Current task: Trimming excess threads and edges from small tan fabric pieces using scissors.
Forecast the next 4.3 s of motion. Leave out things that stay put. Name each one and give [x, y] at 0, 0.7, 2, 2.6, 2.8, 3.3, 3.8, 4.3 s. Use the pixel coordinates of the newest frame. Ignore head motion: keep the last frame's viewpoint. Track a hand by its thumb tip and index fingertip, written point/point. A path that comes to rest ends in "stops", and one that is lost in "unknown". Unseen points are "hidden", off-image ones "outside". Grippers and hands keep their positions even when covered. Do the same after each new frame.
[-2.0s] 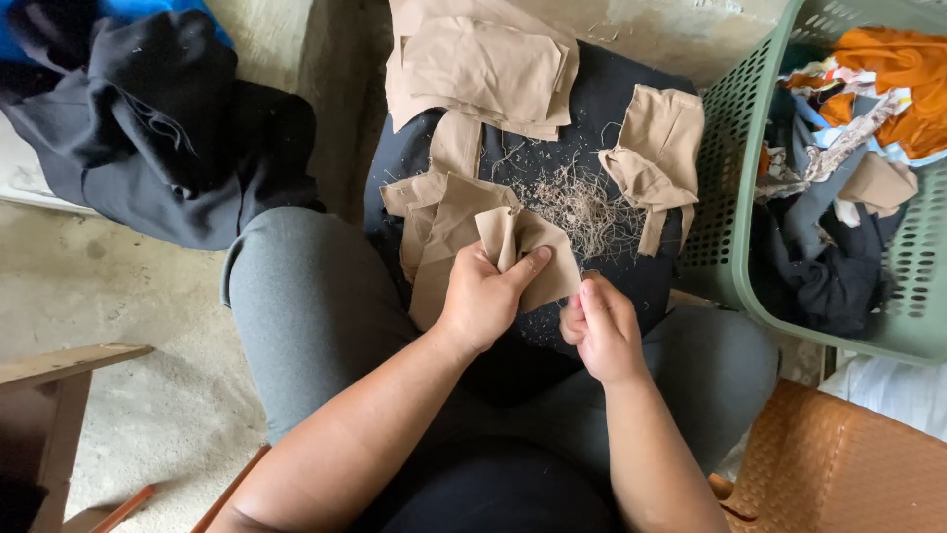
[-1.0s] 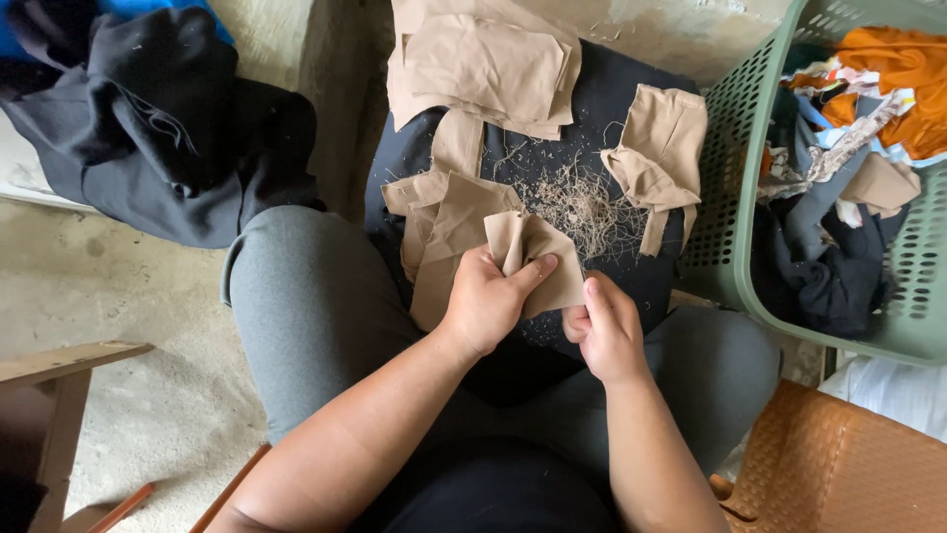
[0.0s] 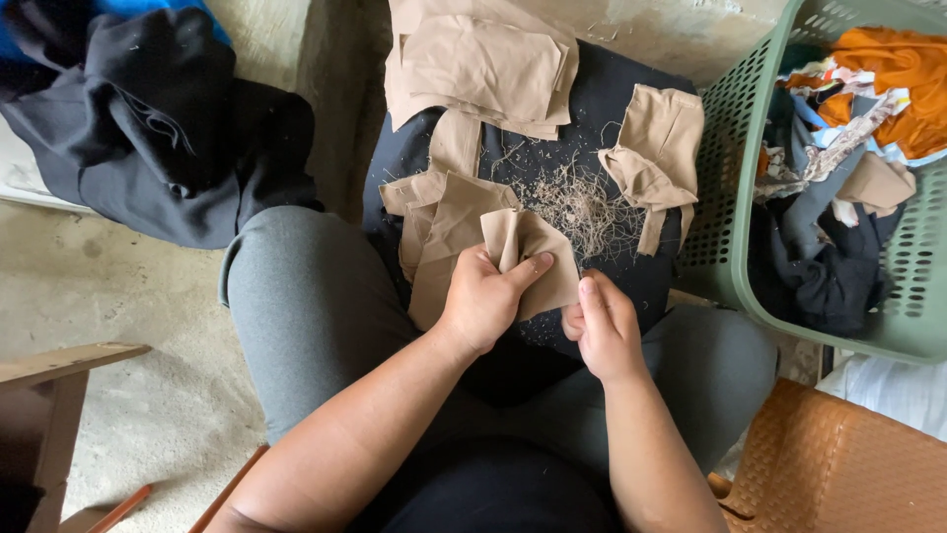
small metal thread snips: [582, 277] [584, 277] [584, 275] [601, 278] [611, 278] [594, 280] [618, 266] [613, 284]
left hand: [541, 258]/[528, 273] [554, 259]/[540, 273] [551, 262]/[537, 275] [540, 249]/[536, 262] [531, 234]/[528, 240] [515, 222]/[519, 233] [521, 226]/[525, 240] [547, 248]/[545, 254]
right hand: [586, 280]/[578, 309] [592, 277]/[581, 310] [589, 279]/[579, 309] [575, 289]/[587, 303] [588, 296]/[603, 305] [577, 307]/[592, 317] [613, 287]/[601, 303] [585, 295]/[588, 304]

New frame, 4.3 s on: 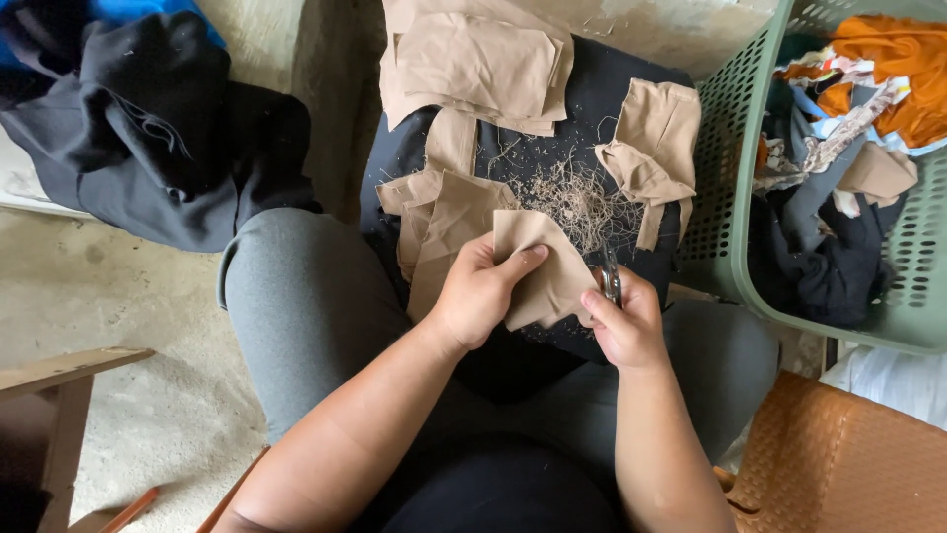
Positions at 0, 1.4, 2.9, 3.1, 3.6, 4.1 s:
creased tan fabric piece: [543, 269] [533, 263] [528, 215] [524, 216] stops
left hand: [544, 245]/[542, 252] [486, 209]/[494, 220] [466, 190]/[488, 165] [453, 184]/[473, 159] [461, 192]/[480, 166] [459, 189]/[460, 188]
right hand: [583, 292]/[587, 301] [597, 305]/[604, 308] [577, 285]/[587, 292] [587, 285]/[599, 297] [567, 282]/[584, 277] [582, 263]/[597, 276]

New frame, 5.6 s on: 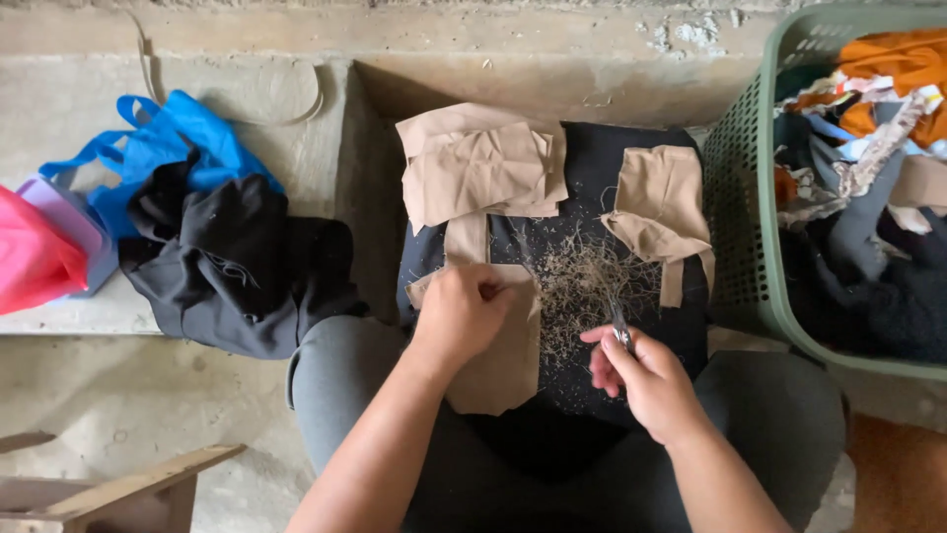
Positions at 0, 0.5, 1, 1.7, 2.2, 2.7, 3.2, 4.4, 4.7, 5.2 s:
small metal thread snips: [620, 329] [622, 305] [601, 314] [612, 297] [586, 322] [606, 310] [633, 306] [607, 315] [592, 308] [570, 316]
smooth tan fabric piece: [506, 296] [544, 314] [533, 316] [519, 314] [511, 289] [506, 283] [558, 307] [536, 323] [522, 307] [508, 296]
left hand: [505, 291]/[503, 301] [529, 298]/[522, 306] [526, 286]/[524, 290] [503, 270]/[507, 268] [473, 260]/[480, 261] [461, 252]/[467, 261] [559, 349]/[546, 327] [559, 320]/[551, 308] [542, 315]/[523, 284] [527, 299]/[501, 270]
right hand: [605, 338]/[581, 342] [604, 306]/[586, 290] [557, 312]/[568, 310] [576, 300]/[581, 314] [549, 331]/[554, 333] [578, 313]/[574, 277] [592, 310]/[593, 310] [563, 321]/[565, 325] [604, 305]/[565, 309] [574, 325]/[554, 312]

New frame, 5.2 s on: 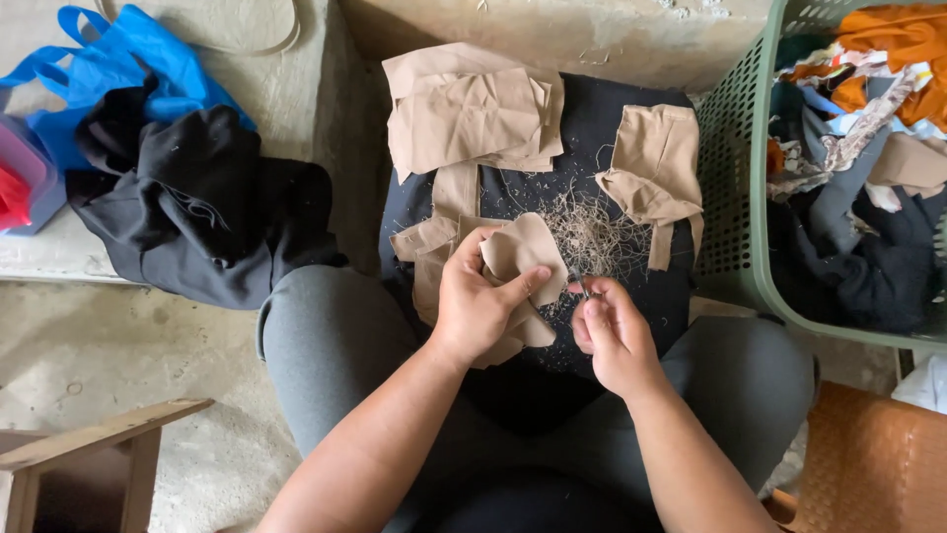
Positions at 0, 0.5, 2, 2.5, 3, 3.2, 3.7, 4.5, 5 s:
small metal thread snips: [586, 293] [581, 298] hidden hidden [895, 498] [630, 305] [581, 302] stops
left hand: [544, 273]/[518, 242] [539, 271]/[516, 246] [534, 270]/[509, 246] [547, 283]/[523, 254] [548, 279]/[519, 264] [549, 273]/[518, 264] [547, 276]/[521, 255] [547, 279]/[525, 261] [549, 281]/[528, 260]
right hand: [590, 302]/[569, 288] [591, 304]/[565, 316] unknown

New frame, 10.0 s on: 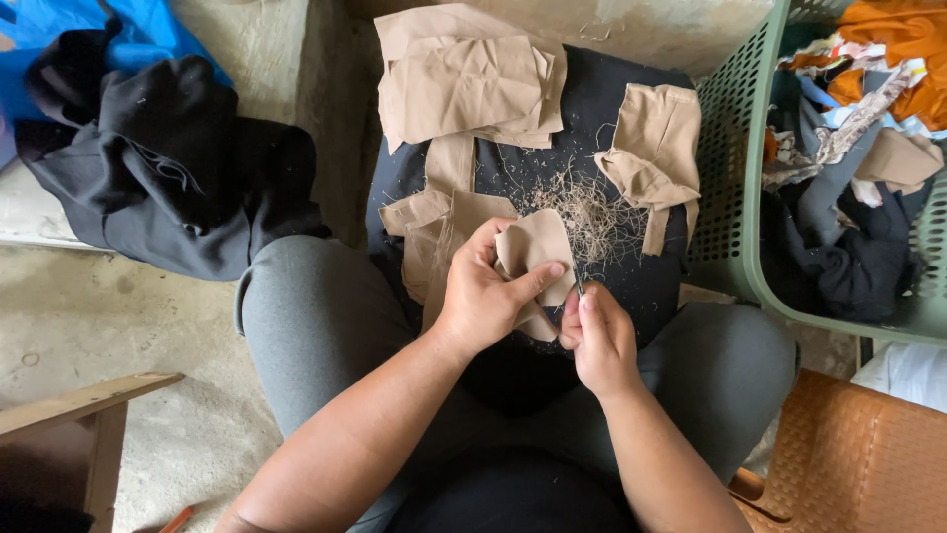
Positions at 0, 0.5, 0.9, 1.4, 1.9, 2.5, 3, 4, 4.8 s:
smooth tan fabric piece: [534, 261] [532, 258] [533, 257] [531, 256] [537, 262] [535, 263] [540, 269] [544, 272] [549, 279]
left hand: [552, 267]/[530, 240] [552, 268]/[529, 240] [551, 267]/[530, 241] [552, 265]/[530, 240] [552, 268]/[531, 242] [550, 268]/[529, 244] [560, 274]/[538, 249] [561, 277]/[540, 250] [565, 285]/[544, 256]

